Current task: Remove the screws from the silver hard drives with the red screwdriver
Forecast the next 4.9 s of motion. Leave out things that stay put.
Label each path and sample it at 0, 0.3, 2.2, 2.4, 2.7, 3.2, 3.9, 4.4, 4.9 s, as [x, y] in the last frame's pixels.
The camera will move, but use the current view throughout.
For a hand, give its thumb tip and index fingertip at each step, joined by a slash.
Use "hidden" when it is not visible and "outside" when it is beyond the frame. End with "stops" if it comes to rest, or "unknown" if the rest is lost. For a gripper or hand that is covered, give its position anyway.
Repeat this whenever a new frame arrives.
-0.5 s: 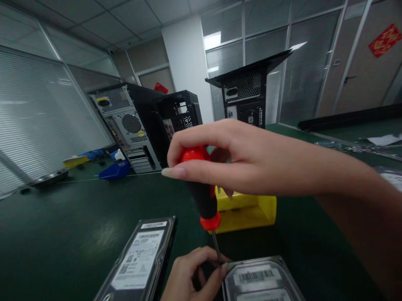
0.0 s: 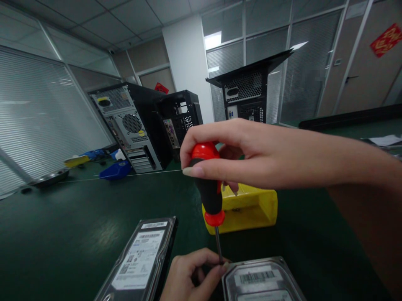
red and black screwdriver: [212, 201] [214, 205] [213, 205] [207, 206] [207, 200] [205, 206] [347, 209] [370, 198] outside
silver hard drive: [264, 294] [264, 294] [264, 294] [264, 294] [264, 294] [264, 294] [264, 294] [264, 294] outside
left hand: [225, 265]/[229, 275] [224, 265]/[230, 273] [223, 265]/[230, 265] unknown
right hand: [195, 172]/[188, 174] [189, 192]/[197, 182] [187, 184]/[196, 186] [167, 195]/[199, 186] [180, 161]/[199, 183] [166, 183]/[185, 177] [364, 174]/[336, 161] [393, 168]/[336, 149] unknown

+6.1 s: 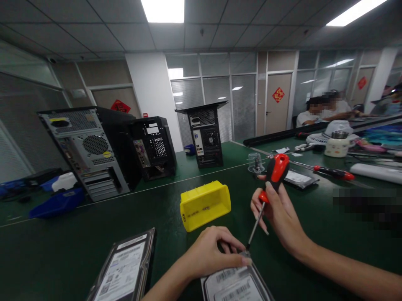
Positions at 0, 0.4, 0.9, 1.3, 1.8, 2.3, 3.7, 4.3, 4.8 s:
red and black screwdriver: [269, 187] [265, 188] [265, 189] [263, 191] [254, 191] [245, 190] [260, 202] [265, 199] [268, 196]
silver hard drive: [237, 293] outside stops
left hand: [252, 266]/[249, 254] [247, 251]/[252, 252] [243, 247]/[248, 253] [243, 249]/[248, 254] [242, 249]/[248, 255] [242, 250]/[248, 256] [240, 251]/[246, 254] stops
right hand: [266, 185]/[259, 176] [262, 186]/[255, 175] [261, 188]/[254, 178] [260, 190]/[253, 180] [246, 196]/[244, 184] [229, 196]/[235, 185] [251, 216]/[244, 208] unknown

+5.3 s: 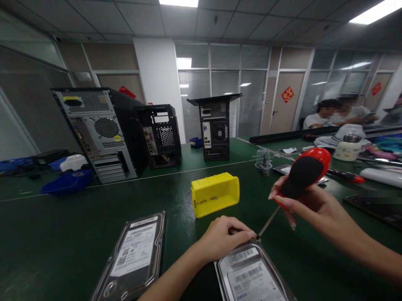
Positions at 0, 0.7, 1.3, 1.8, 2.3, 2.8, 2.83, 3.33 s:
red and black screwdriver: [291, 189] [292, 190] [269, 179] [232, 188] [231, 192] [220, 194] [220, 193] [216, 192]
left hand: [254, 236]/[257, 241] [252, 231]/[258, 239] [225, 223]/[230, 221] [209, 257]/[214, 242] [212, 257]/[216, 242] [219, 253]/[219, 238] stops
right hand: [277, 199]/[275, 187] [279, 196]/[278, 168] [259, 179]/[256, 157] [224, 197]/[221, 171] [222, 197]/[219, 172] [207, 209]/[210, 190] [207, 208]/[211, 190] [211, 179]/[204, 148]

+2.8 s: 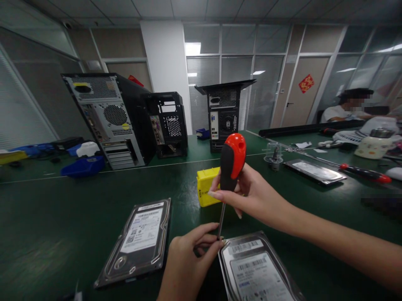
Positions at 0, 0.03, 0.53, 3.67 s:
red and black screwdriver: [227, 183] [227, 183] [223, 181] [228, 172]
left hand: [222, 242]/[223, 227] [222, 242]/[223, 228] [221, 242]/[221, 228] [224, 236]/[218, 217]
right hand: [213, 197]/[217, 180] [212, 197]/[217, 179] [219, 166]/[212, 133] [221, 172]/[201, 157]

